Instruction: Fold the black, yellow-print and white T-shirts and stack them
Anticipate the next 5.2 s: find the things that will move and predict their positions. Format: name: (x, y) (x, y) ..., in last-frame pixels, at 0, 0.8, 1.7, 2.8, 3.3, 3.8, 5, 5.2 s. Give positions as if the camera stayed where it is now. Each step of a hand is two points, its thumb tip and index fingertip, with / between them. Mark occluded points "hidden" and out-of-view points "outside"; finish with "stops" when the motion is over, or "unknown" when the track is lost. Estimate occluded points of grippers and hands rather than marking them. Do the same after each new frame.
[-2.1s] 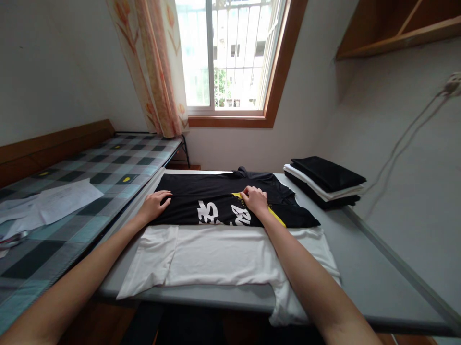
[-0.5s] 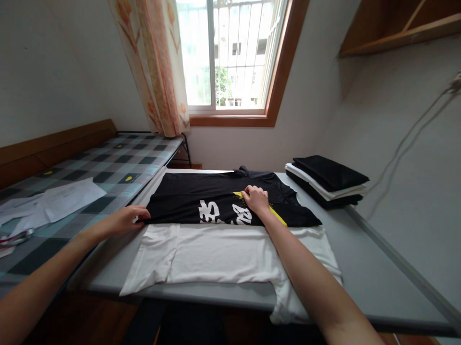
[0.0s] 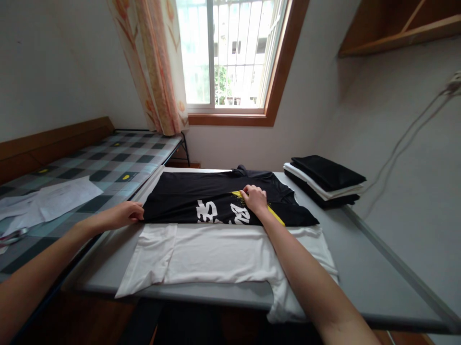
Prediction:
right hand: (241, 191)/(244, 194) (241, 191)/(244, 194) (224, 201)/(226, 190) (224, 201)/(226, 191) (229, 197)/(230, 190) (243, 191)/(245, 186) (243, 190)/(245, 186) unknown

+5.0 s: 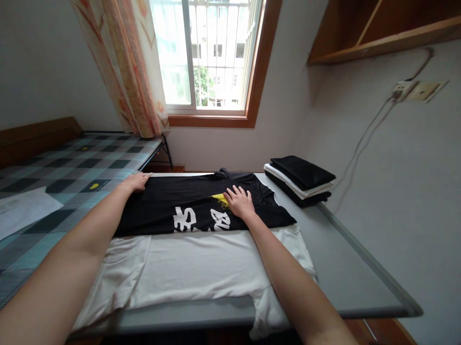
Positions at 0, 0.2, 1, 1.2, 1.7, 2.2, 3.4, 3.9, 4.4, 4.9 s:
left hand: (143, 189)/(152, 175) (142, 186)/(148, 175) (146, 194)/(148, 191) (143, 195)/(145, 191) (136, 197)/(138, 196) (131, 193)/(132, 192) (128, 192)/(130, 191) (131, 195)/(133, 194) (131, 194)/(130, 192) (147, 180)/(140, 174)

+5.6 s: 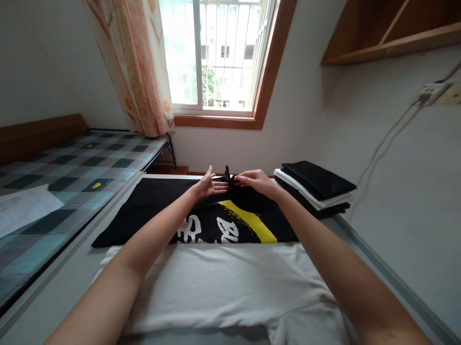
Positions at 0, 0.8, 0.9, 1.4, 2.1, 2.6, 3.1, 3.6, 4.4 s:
left hand: (214, 166)/(219, 174) (225, 187)/(230, 177) (225, 186)/(230, 177) (227, 182)/(229, 179) (227, 185)/(229, 177) (225, 186)/(227, 182) (233, 191)/(231, 193) (232, 208)/(232, 204) (183, 182)/(188, 179)
right hand: (238, 178)/(234, 180) (262, 190)/(268, 189) (261, 191)/(268, 188) (263, 193)/(261, 188) (265, 183)/(262, 178) (250, 187)/(250, 189) (240, 199)/(245, 207) (248, 214)/(258, 214) (252, 199)/(254, 202)

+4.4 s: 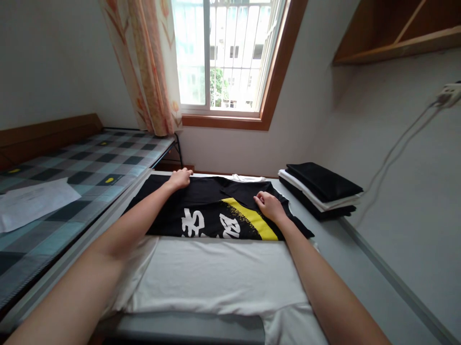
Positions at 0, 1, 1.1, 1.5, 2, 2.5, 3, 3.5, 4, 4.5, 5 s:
left hand: (189, 179)/(193, 177) (162, 178)/(164, 177) (159, 179)/(162, 178) (153, 173)/(156, 172) (128, 198)/(133, 198) (123, 215)/(130, 214) (125, 217)/(131, 214) (138, 208)/(144, 204) (168, 210)/(166, 195) stops
right hand: (255, 198)/(257, 201) (265, 184)/(261, 181) (265, 185)/(262, 183) (266, 185)/(263, 184) (282, 201)/(277, 200) (287, 210)/(283, 209) (268, 207)/(263, 205) (252, 211)/(246, 204) (234, 213)/(226, 210) (274, 209)/(267, 206) (286, 212)/(282, 210)

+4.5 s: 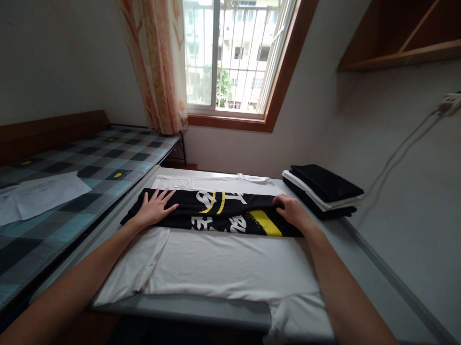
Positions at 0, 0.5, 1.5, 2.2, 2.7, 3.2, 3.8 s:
left hand: (177, 205)/(175, 190) (177, 204)/(174, 191) (173, 204)/(170, 207) (155, 193)/(151, 187) (146, 190)/(144, 191) (154, 192)/(155, 186) (142, 197)/(149, 180)
right hand: (278, 207)/(272, 204) (290, 210)/(286, 209) (253, 207)/(256, 212) (243, 208)/(242, 197) stops

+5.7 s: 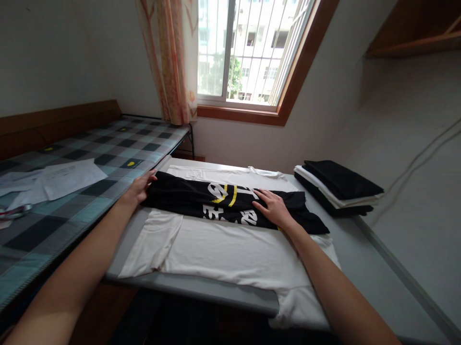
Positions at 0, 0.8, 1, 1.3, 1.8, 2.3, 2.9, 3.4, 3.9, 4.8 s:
left hand: (160, 172)/(158, 178) (161, 195)/(167, 178) (161, 193)/(165, 174) (162, 195)/(166, 178) (164, 178)/(164, 177) (168, 177)/(169, 172) (192, 196)/(188, 181) stops

